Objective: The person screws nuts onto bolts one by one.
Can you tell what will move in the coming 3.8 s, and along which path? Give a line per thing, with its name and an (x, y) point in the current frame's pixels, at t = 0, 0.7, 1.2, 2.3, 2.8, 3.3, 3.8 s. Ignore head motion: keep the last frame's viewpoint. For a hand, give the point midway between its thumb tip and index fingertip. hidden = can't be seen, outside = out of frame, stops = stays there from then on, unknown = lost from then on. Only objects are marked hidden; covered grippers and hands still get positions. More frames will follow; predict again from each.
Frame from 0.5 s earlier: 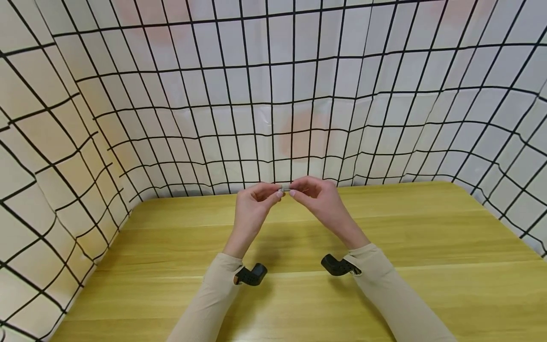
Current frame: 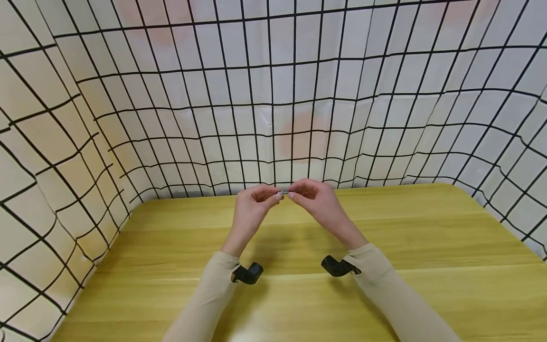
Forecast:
small metal bolt with nut: (285, 193) (284, 200) (284, 206) (283, 218) (282, 220) stops
left hand: (291, 193) (292, 199) (293, 207) (290, 219) stops
right hand: (298, 193) (297, 200) (298, 205) (296, 217) (296, 218) stops

